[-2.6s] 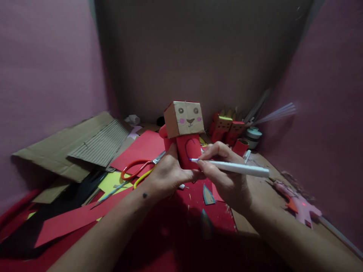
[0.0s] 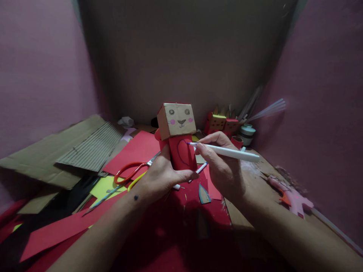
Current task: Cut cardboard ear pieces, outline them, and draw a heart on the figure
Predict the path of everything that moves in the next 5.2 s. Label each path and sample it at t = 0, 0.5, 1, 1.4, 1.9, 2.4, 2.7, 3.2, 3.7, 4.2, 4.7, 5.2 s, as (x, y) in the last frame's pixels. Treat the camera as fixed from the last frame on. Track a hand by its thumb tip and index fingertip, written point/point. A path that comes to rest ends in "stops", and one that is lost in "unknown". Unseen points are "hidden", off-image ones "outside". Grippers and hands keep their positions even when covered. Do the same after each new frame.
red cardboard figure with a drawn face: (179, 136) (178, 136) (178, 136) (177, 136) (175, 134) (172, 132) stops
white marker with purple tip: (223, 151) (224, 151) (224, 150) (224, 151) (225, 152) (224, 155) (221, 158) (225, 152) (222, 150) (223, 152) (221, 157) (219, 163)
left hand: (200, 173)/(191, 154) (201, 173)/(193, 157) (201, 173)/(193, 153) (200, 171)/(189, 154) (202, 171)/(185, 161) (197, 170)/(183, 160) (197, 170)/(182, 162) (196, 167)/(182, 162) (196, 173)/(184, 160) (192, 174)/(184, 164) (196, 172)/(186, 158) (197, 172)/(182, 166)
right hand: (195, 144)/(201, 148) (196, 142)/(202, 146) (199, 141)/(203, 145) (200, 142)/(203, 147) (200, 147)/(204, 151) (198, 151)/(203, 156) (195, 155)/(202, 160) (198, 147)/(203, 153) (195, 145)/(200, 149) (197, 149)/(202, 156) (197, 156)/(204, 160) (193, 161)/(199, 164)

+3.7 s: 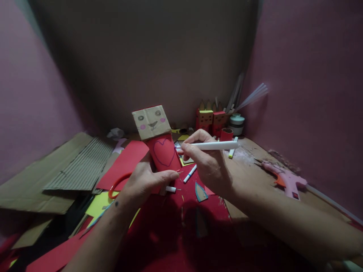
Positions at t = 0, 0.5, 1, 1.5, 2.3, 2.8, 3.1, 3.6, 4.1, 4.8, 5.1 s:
white marker with purple tip: (208, 147) (208, 148) (206, 154) (205, 160) (201, 162) (201, 162) (205, 159) stops
left hand: (186, 174)/(175, 162) (183, 176)/(175, 167) (185, 173)/(176, 160) (186, 172)/(172, 169) (186, 163)/(177, 167) (184, 169)/(174, 164) (188, 169)/(175, 162) (186, 169)/(174, 166) (187, 167)/(174, 169) (184, 168)/(173, 167) (185, 168)/(175, 165)
right hand: (181, 146)/(186, 149) (183, 150)/(188, 156) (183, 157)/(189, 160) (179, 163)/(185, 165) (176, 164)/(181, 171) (179, 166)/(184, 169) (181, 163)/(187, 165) stops

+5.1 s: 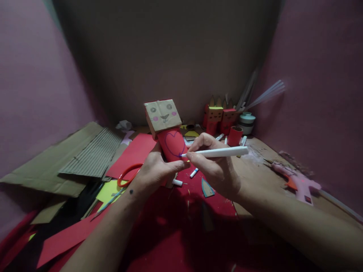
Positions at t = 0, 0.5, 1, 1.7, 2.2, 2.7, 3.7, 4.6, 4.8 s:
white marker with purple tip: (214, 153) (215, 153) (217, 147) (217, 151) (218, 147) (219, 145) (221, 143) stops
right hand: (190, 155)/(195, 157) (190, 154)/(196, 156) (192, 147)/(198, 151) (190, 148)/(197, 153) (191, 145)/(198, 150) (192, 142)/(197, 146) (193, 141)/(199, 145) stops

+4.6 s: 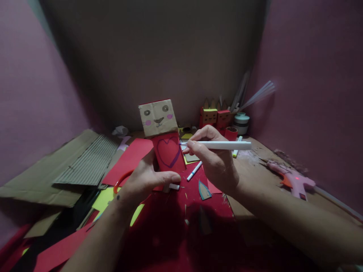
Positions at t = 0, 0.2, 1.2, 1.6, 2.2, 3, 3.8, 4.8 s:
left hand: (184, 173)/(174, 148) (184, 174)/(176, 146) (188, 177)/(177, 164) (190, 176)/(177, 161) (190, 176)/(182, 142) (190, 178)/(177, 163) (187, 178)/(177, 161) (188, 176)/(177, 158)

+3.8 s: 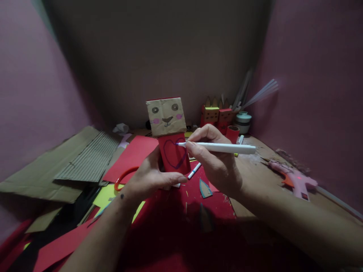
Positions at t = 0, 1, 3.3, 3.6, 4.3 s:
right hand: (183, 143)/(193, 149) (187, 136)/(194, 144) (188, 135)/(195, 142) (188, 134)/(194, 141) (191, 139)/(197, 146)

